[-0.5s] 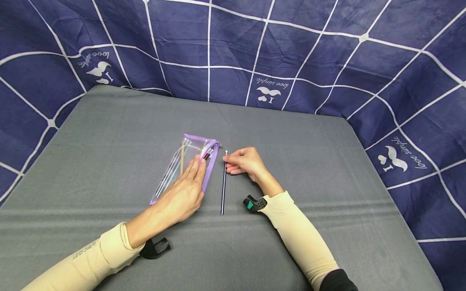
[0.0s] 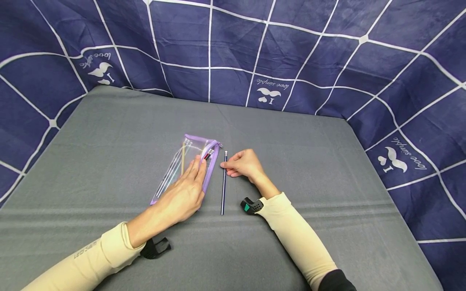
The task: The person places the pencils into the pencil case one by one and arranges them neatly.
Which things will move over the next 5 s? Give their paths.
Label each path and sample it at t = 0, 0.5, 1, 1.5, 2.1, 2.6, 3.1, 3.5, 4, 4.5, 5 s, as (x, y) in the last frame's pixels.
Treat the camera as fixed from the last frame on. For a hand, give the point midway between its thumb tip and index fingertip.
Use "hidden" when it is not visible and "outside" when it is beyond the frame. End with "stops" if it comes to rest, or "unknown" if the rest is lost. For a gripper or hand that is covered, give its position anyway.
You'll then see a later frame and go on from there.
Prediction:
dark blue pencil with white tip: (224, 183) (225, 183) (226, 182) (225, 175) (224, 171) (220, 168) (213, 168) (204, 170) (202, 170) (201, 171) hidden
right hand: (220, 166) (222, 167) (224, 166) (226, 160) (228, 156) (224, 154) (217, 155) (207, 159) (204, 159) (204, 160) (199, 160)

